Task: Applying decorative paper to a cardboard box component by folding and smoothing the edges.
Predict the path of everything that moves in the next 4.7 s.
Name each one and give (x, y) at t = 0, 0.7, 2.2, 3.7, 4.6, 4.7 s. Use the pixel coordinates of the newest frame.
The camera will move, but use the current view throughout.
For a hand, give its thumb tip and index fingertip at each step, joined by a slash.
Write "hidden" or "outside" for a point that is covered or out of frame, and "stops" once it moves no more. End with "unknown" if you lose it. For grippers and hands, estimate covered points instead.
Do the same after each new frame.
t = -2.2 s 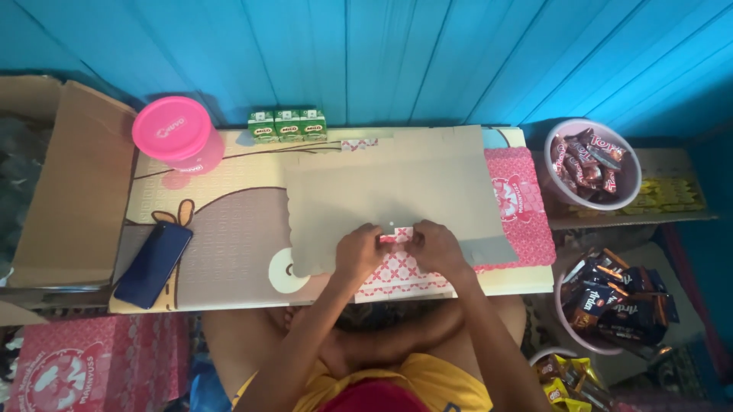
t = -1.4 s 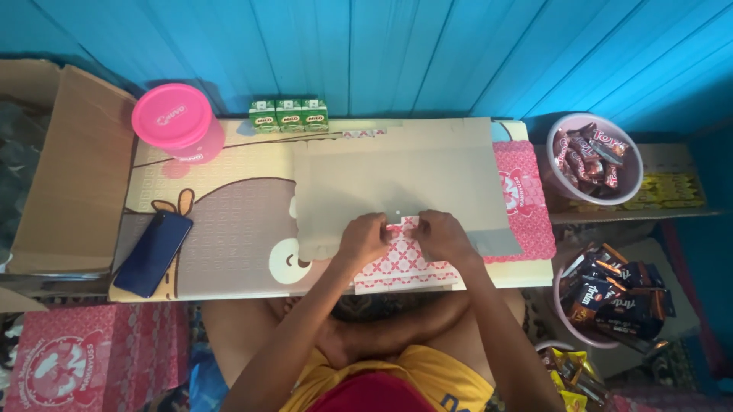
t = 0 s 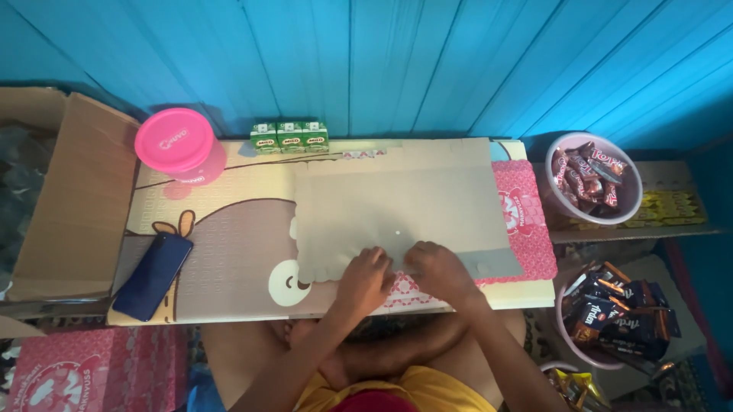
flat cardboard box blank with plain beige back: (400, 209) (399, 211) (397, 217) (415, 217) (410, 213) (409, 214)
left hand: (395, 278)/(388, 268) (388, 291)/(372, 255) (384, 294)/(388, 264) (342, 287)/(349, 271) (335, 284)/(329, 263) (335, 283)/(329, 263)
right hand: (411, 270)/(408, 262) (409, 253)/(405, 247) (404, 256)/(400, 243) (399, 277)/(395, 270) (391, 270)/(393, 267) (391, 267)/(390, 265)

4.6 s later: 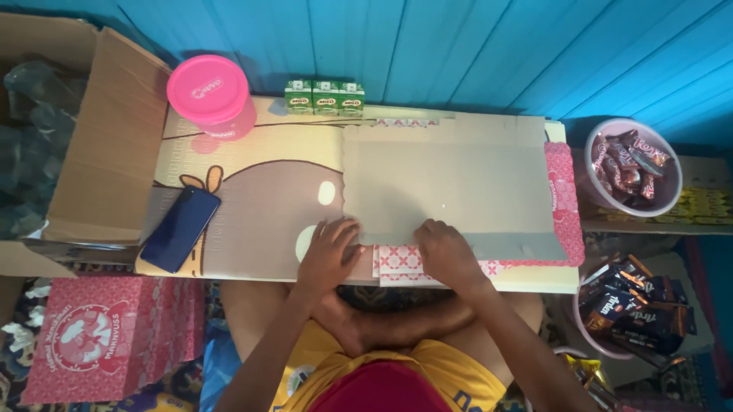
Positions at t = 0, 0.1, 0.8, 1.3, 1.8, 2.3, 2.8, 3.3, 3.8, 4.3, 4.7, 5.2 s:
right hand: (420, 243)/(422, 240) (421, 240)/(419, 238) (408, 241)/(407, 237) (400, 244)/(401, 242) (395, 240)/(394, 238) (384, 245)/(379, 238) (371, 242)/(373, 237) (370, 242)/(370, 236) (365, 239)/(367, 235) (363, 237)/(364, 232) (372, 241)/(374, 234) (380, 237)/(380, 232)

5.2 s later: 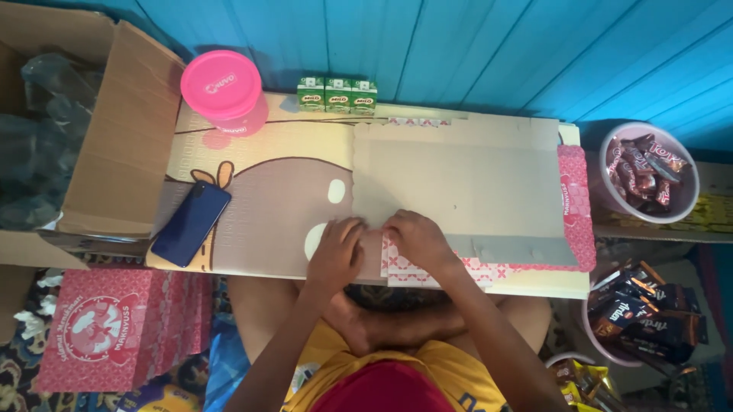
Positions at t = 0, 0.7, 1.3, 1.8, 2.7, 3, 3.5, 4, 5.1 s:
flat cardboard box blank with plain beige back: (457, 189) (462, 189) (480, 217) (434, 243) (429, 231) (428, 234) (432, 236) stops
left hand: (361, 248)/(364, 227) (372, 252)/(373, 230) (384, 241)/(381, 236) (346, 221)/(322, 200) (343, 213)/(329, 184) (357, 208)/(332, 180) (357, 209)/(335, 183) (351, 214)/(325, 191) (352, 228)/(332, 199)
right hand: (389, 235)/(389, 231) (420, 242)/(421, 239) (427, 254)/(427, 249) (356, 211)/(351, 199) (343, 197)/(324, 167) (347, 200)/(324, 175) (355, 203)/(329, 174) (344, 196)/(325, 175) (345, 193)/(331, 171)

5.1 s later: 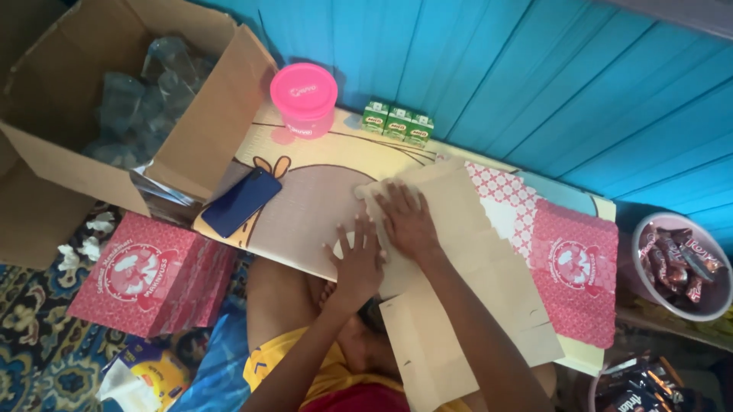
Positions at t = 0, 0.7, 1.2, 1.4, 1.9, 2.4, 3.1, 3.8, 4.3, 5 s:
flat cardboard box blank with plain beige back: (458, 276) (455, 273) (454, 272) (455, 274) (456, 273) (457, 274) (457, 275) (460, 282) (452, 285) (477, 285)
left hand: (382, 252)/(371, 220) (397, 244)/(384, 215) (401, 242)/(389, 214) (389, 248)/(374, 218) (396, 244)/(383, 216) (401, 245)/(389, 217) (392, 250)/(378, 220) (378, 236)/(377, 217) (362, 261)/(387, 247) (394, 257)/(409, 257)
right hand: (384, 218)/(376, 195) (396, 246)/(383, 214) (401, 242)/(387, 214) (395, 242)/(384, 214) (396, 242)/(385, 215) (401, 245)/(388, 217) (396, 244)/(385, 217) (411, 245)/(408, 226) (539, 337)/(580, 326) (534, 378)/(548, 363)

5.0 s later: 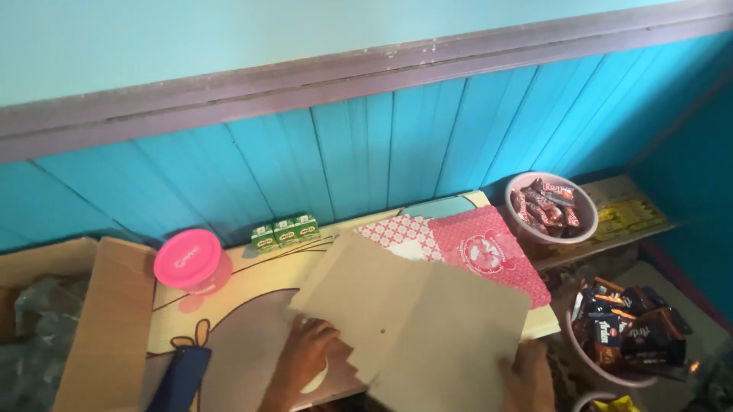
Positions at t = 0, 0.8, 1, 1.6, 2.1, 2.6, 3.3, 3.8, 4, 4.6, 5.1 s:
flat cardboard box blank with plain beige back: (410, 320) (425, 286) (422, 285) (421, 285) (422, 293) (423, 293) (421, 293) (431, 274) (436, 268) stops
left hand: (328, 349)/(339, 339) (369, 350)/(373, 343) (366, 349)/(369, 342) (368, 345)/(365, 346) (369, 344)/(364, 337) (369, 344)/(363, 338) (365, 343)/(362, 339) (406, 358)/(407, 347) (428, 345)/(419, 332) (427, 323)/(426, 328) (427, 323)/(427, 328)
right hand: (505, 363)/(507, 342) (416, 347)/(411, 325) (405, 345)/(400, 334) (402, 337)/(403, 336) (397, 337)/(397, 334) (393, 342)/(392, 337) (378, 344)/(377, 342) (431, 338)/(429, 327) (462, 362)/(464, 356) (448, 329)/(438, 350) (444, 329)/(434, 350)

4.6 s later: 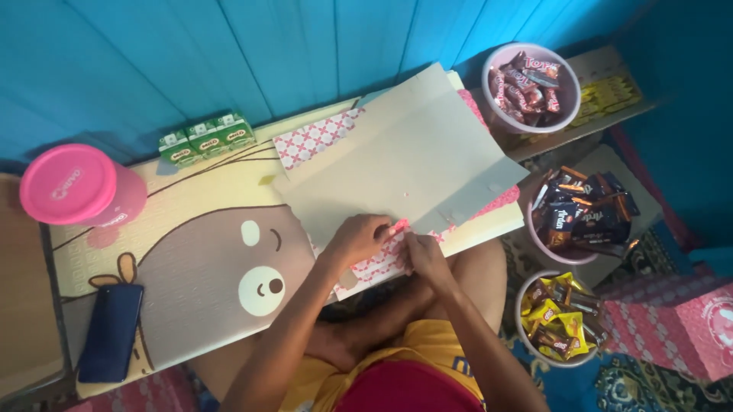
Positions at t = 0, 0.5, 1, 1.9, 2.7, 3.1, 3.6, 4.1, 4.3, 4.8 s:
left hand: (387, 232)/(386, 235) (387, 232)/(386, 235) (385, 231)/(384, 233) (373, 242)/(373, 244) (373, 242)/(371, 245) (360, 248)/(356, 255) stops
right hand: (410, 232)/(399, 254) (405, 233)/(394, 254) (402, 237)/(391, 256) (392, 246)/(387, 266) (384, 248)/(384, 269) (382, 251)/(383, 273) (379, 254)/(380, 274) (374, 257)/(376, 277) (371, 262)/(373, 281) (368, 265)/(370, 284)

